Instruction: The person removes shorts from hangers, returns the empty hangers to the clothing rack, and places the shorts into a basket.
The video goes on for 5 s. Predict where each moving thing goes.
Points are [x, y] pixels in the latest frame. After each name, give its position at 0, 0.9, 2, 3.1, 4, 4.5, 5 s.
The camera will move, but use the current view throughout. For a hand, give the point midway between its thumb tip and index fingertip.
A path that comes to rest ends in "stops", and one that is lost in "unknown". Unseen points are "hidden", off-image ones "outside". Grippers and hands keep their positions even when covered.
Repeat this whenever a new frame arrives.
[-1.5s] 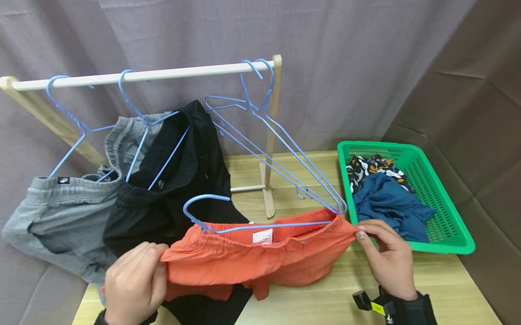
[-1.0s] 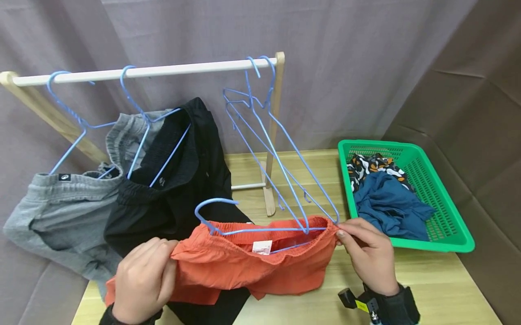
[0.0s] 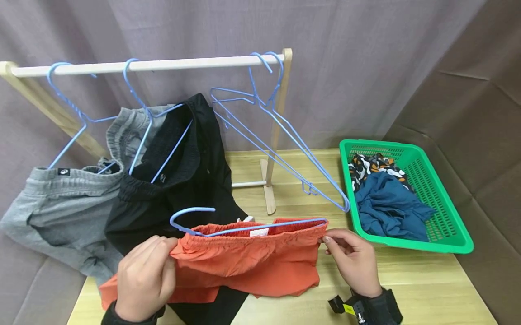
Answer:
orange shorts: [240, 262] [236, 273] [231, 274] [249, 265] [246, 265] [239, 266] [239, 266]
blue wire hanger: [220, 234] [249, 248] [309, 230] [278, 174] [259, 134] [266, 139] [270, 140]
left hand: [180, 246] [206, 250] [179, 248] [231, 253] [219, 255] [196, 249] [195, 247]
right hand: [331, 236] [328, 248] [425, 244] [391, 221] [323, 153] [342, 177] [340, 230]

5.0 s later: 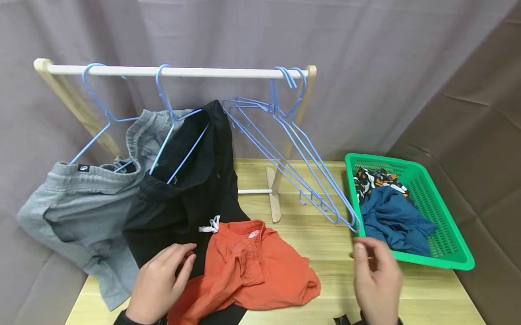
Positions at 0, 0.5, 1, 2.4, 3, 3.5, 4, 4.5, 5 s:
orange shorts: [248, 270] [249, 269] [287, 262] [263, 263] [362, 253] [464, 214] [412, 206] [411, 213] [412, 216]
left hand: [205, 250] [206, 243] [192, 241] [212, 240] [194, 238] [193, 237] [193, 236] [190, 235] [160, 240]
right hand: [348, 239] [304, 260] [341, 234] [275, 261] [372, 235] [487, 206] [414, 198] [407, 209] [416, 195]

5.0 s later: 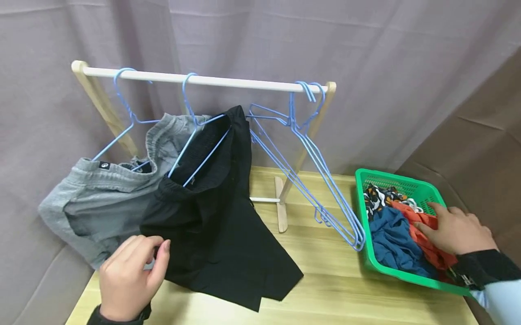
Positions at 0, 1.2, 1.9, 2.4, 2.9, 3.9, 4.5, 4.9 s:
orange shorts: [423, 235] [438, 237] stops
black shorts: [218, 212] [217, 211] [214, 212] [212, 211] [205, 210] [193, 243] [226, 262] [243, 265]
blue wire hanger: [198, 143] [199, 141] [198, 142] [196, 141] [194, 141] [196, 177] [236, 222] [265, 227]
left hand: [173, 241] [168, 200] [157, 201] [152, 200] [143, 210] [118, 241] [139, 256] [176, 245]
right hand: [427, 214] [298, 268] [289, 285] [291, 284] [291, 287] [335, 222] [358, 208] [356, 220]

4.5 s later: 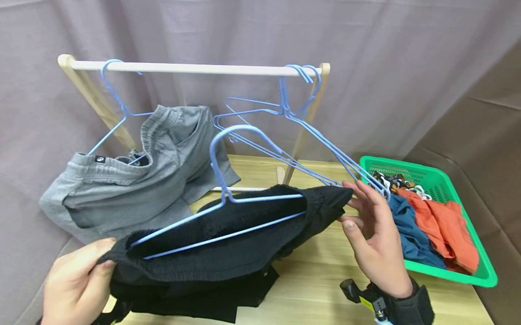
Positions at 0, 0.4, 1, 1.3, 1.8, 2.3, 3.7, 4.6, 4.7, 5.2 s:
black shorts: [220, 255] [239, 256] [250, 257] [247, 260] [248, 258] [244, 257] [245, 256] [252, 260] stops
blue wire hanger: [228, 215] [259, 219] [252, 221] [241, 232] [242, 233] [237, 234] [233, 228] [240, 232] [242, 233] [241, 236]
left hand: [130, 250] [169, 239] [202, 226] [214, 230] [218, 233] [213, 236] [201, 233] [207, 234] [208, 235] [211, 236]
right hand: [357, 199] [354, 211] [344, 219] [332, 223] [335, 226] [333, 226] [354, 230] [341, 224] [335, 225] [321, 234]

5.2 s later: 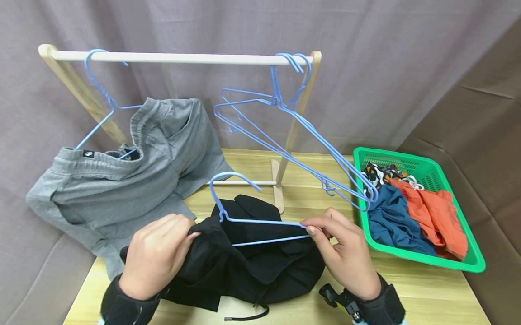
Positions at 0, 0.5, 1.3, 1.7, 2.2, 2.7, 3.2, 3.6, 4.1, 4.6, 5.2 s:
blue wire hanger: [234, 229] [260, 220] [314, 214] [342, 200] [299, 179] [274, 162] [258, 146] [254, 132] [261, 111] [265, 124] [273, 133]
left hand: [204, 230] [198, 228] [187, 229] [181, 229] [186, 236] [184, 237] [191, 237] [197, 239] [205, 243] [217, 239] [235, 246]
right hand: [314, 226] [344, 218] [403, 228] [435, 233] [403, 209] [358, 184] [333, 158] [324, 140] [332, 127] [335, 150] [335, 174]

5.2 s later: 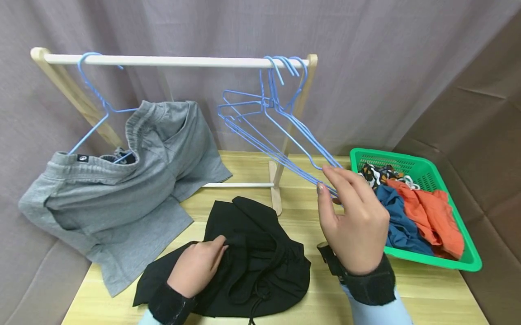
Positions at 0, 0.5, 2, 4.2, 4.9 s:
black shorts: [243, 260] [246, 259] [261, 250] [438, 195] hidden
left hand: [234, 248] [245, 255] [227, 239] [233, 243] [233, 241]
right hand: [333, 176] [317, 232] [259, 254] [467, 186] unknown

